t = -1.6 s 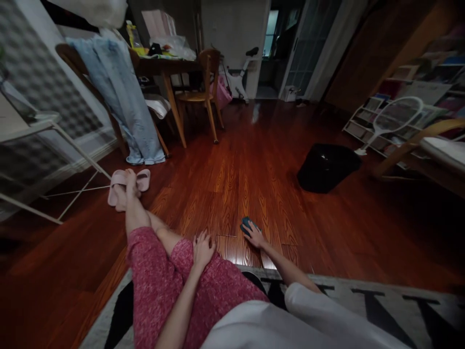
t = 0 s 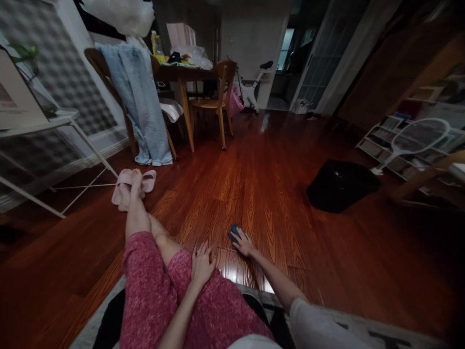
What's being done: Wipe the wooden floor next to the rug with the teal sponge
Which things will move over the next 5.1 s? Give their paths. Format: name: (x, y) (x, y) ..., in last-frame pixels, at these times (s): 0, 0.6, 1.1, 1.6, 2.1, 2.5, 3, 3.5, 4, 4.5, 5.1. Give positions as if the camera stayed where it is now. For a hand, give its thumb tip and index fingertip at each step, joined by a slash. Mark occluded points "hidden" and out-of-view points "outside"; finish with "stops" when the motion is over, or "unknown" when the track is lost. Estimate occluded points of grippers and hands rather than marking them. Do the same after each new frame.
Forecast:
teal sponge: (235, 234) (237, 211) (262, 213) (255, 263) (249, 231) (237, 259) (230, 231) (234, 248) (233, 247) (245, 236) (251, 264)
right hand: (232, 243)/(230, 234) (234, 217)/(234, 210) (257, 218)/(259, 212) (250, 274)/(250, 260) (242, 237)/(244, 229) (233, 275)/(232, 260) (222, 241)/(225, 230) (231, 259)/(229, 247) (231, 259)/(229, 247) (241, 246)/(240, 237) (249, 277)/(246, 264)

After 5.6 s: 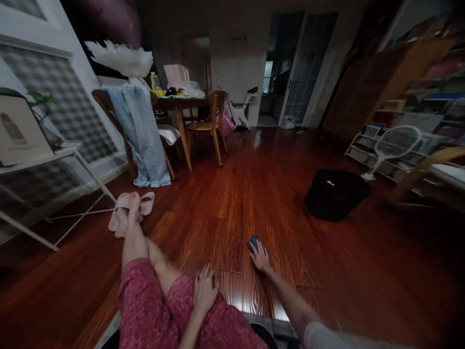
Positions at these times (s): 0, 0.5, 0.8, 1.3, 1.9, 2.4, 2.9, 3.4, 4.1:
teal sponge: (254, 244) (266, 289) (263, 252) (266, 278) (263, 247) (268, 290) (256, 245) (251, 290) (244, 273)
right hand: (251, 253)/(250, 244) (265, 306)/(259, 289) (260, 263)/(258, 252) (264, 292)/(260, 277) (258, 254)/(258, 244) (264, 307)/(262, 288) (250, 252)/(251, 241) (249, 309)/(244, 289) (244, 289)/(239, 274)

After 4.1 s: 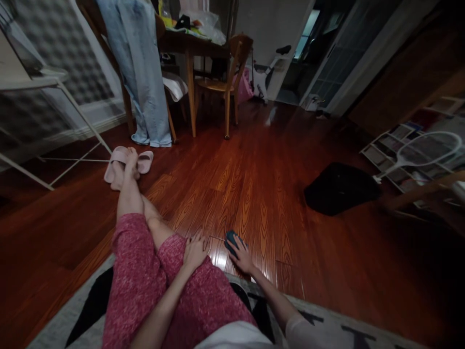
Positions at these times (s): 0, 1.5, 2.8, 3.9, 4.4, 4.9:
teal sponge: (232, 241) (241, 219) (228, 243) (241, 259) (243, 219) (240, 257)
right hand: (229, 254)/(227, 242) (236, 225)/(237, 217) (227, 254)/(223, 243) (240, 272)/(235, 261) (239, 224)/(239, 217) (238, 268)/(234, 257)

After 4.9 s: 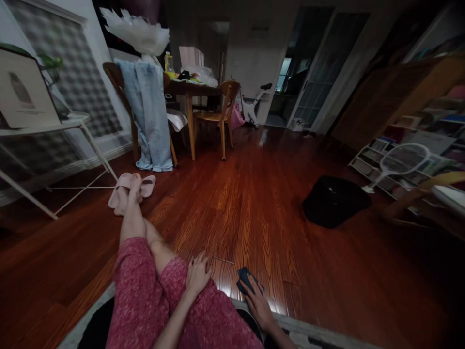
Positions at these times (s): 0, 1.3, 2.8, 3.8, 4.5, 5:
teal sponge: (245, 280) (253, 262) (252, 233) (257, 262) (256, 252) (253, 278)
right hand: (244, 294)/(239, 280) (250, 273)/(247, 261) (249, 240)/(249, 232) (254, 269)/(252, 257) (252, 260)/(251, 249) (250, 290)/(247, 276)

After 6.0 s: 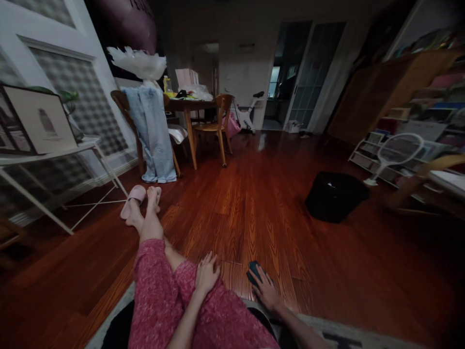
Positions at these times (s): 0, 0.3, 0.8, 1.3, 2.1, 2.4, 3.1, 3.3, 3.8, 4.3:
teal sponge: (254, 272) (247, 245) (244, 279) (234, 246) (241, 249) (244, 274) (240, 251) (251, 277) (295, 260) (257, 266)
right hand: (252, 284)/(248, 271) (244, 253)/(243, 243) (244, 295)/(239, 280) (230, 254)/(228, 245) (239, 257)/(236, 247) (244, 286)/(238, 273) (238, 258)/(236, 250) (252, 289)/(246, 278) (289, 263)/(291, 254) (253, 279)/(248, 269)

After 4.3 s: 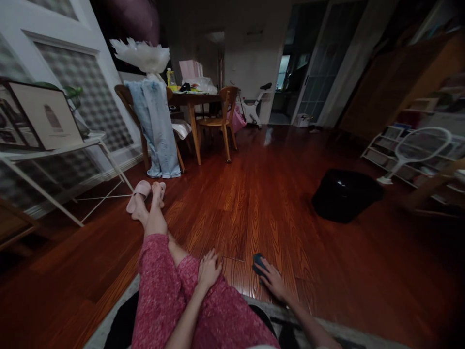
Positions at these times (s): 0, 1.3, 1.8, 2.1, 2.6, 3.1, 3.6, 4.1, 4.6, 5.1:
teal sponge: (259, 264) (292, 269) (252, 259) (298, 265) (238, 258) (271, 263) (252, 248) (265, 264) (283, 259) (241, 260)
right hand: (256, 277)/(250, 266) (286, 272)/(286, 263) (253, 269)/(249, 257) (291, 269)/(291, 259) (239, 267)/(234, 258) (265, 270)/(264, 259) (252, 258)/(248, 249) (261, 274)/(260, 263) (279, 266)/(276, 257) (239, 271)/(236, 259)

